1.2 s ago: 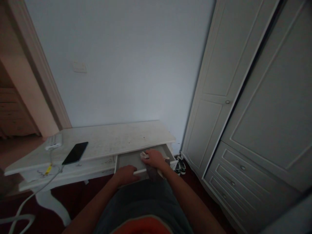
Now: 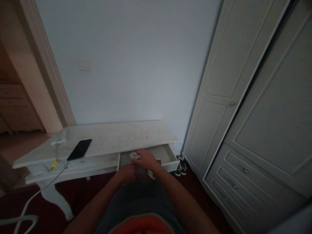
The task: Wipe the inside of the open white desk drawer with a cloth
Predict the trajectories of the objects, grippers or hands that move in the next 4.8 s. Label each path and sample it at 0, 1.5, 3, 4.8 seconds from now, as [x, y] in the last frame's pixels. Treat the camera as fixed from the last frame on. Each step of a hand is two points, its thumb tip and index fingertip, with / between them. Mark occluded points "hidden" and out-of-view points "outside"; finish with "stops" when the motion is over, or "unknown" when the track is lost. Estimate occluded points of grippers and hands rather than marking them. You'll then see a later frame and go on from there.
gray-brown patterned cloth: [143, 169] [156, 164] [151, 173] [140, 192]
left hand: [140, 176]/[139, 173] [141, 176]/[138, 171] [142, 170]/[137, 163] unknown
right hand: [133, 159]/[137, 156] [147, 153]/[149, 151] [157, 158]/[160, 150] [166, 164]/[166, 153]

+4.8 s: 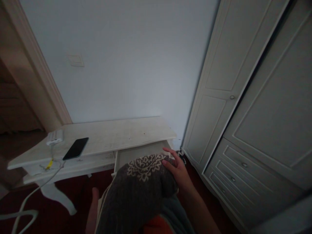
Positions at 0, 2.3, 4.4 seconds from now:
gray-brown patterned cloth: [136, 190] [136, 120] [145, 166]
right hand: [162, 161]/[163, 149] [167, 105]/[164, 105] [159, 155]/[157, 153]

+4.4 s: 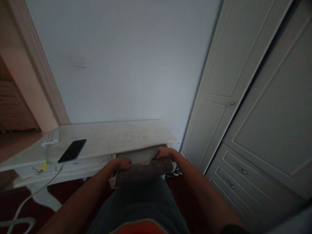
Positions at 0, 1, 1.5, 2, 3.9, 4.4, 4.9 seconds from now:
gray-brown patterned cloth: [143, 172] [145, 192] [139, 180] hidden [109, 160] [111, 165] [113, 161]
white desk drawer: [143, 161] [143, 161] [143, 161] [143, 161] [143, 163] [144, 163] [146, 168]
left hand: [134, 169]/[132, 168] [136, 163]/[140, 165] [127, 176]/[131, 164] [137, 172]/[139, 164] [116, 165]/[116, 163] [122, 175]/[115, 178] [124, 170]/[120, 171]
right hand: [158, 160]/[156, 158] [152, 165]/[146, 168] [150, 162]/[147, 159] unknown

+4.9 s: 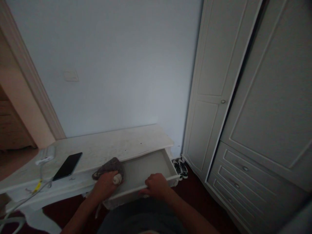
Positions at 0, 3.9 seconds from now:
right hand: [140, 191]/[148, 186] [161, 171]/[163, 177]

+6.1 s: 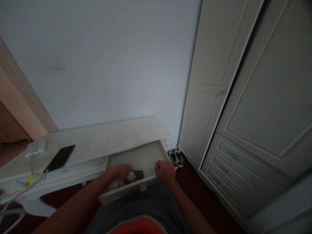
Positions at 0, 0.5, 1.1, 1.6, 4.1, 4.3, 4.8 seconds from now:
gray-brown patterned cloth: [128, 177] [121, 177] [122, 175] [122, 175] [150, 154] [150, 157] [134, 175]
left hand: [127, 180]/[129, 182] [123, 180]/[129, 176] [127, 178]/[130, 175] [126, 177]/[129, 175] [155, 149]/[158, 147] [155, 153]/[158, 152] [138, 174]/[139, 177]

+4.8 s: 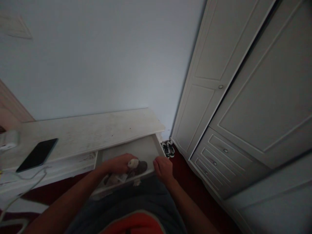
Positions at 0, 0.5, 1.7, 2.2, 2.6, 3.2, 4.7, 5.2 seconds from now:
gray-brown patterned cloth: [128, 172] [105, 181] [181, 156] [131, 164] [165, 153] [141, 162] [124, 173] [146, 159]
white desk drawer: [130, 160] [131, 159] [130, 158] [132, 151] [132, 155] [129, 159] [132, 155] [130, 158]
left hand: [132, 170]/[133, 174] [101, 192]/[117, 176] [111, 161]/[111, 160] [116, 167]/[114, 170] [116, 164]/[112, 173] [100, 153]/[110, 154] [119, 157]/[118, 169] [123, 160]/[117, 170]
right hand: [155, 161]/[155, 166] [149, 168]/[151, 168] [177, 152]/[178, 143] [122, 181]/[124, 175] [154, 155]/[157, 150] [127, 162]/[133, 157] [107, 198]/[105, 194] [141, 176]/[139, 167]

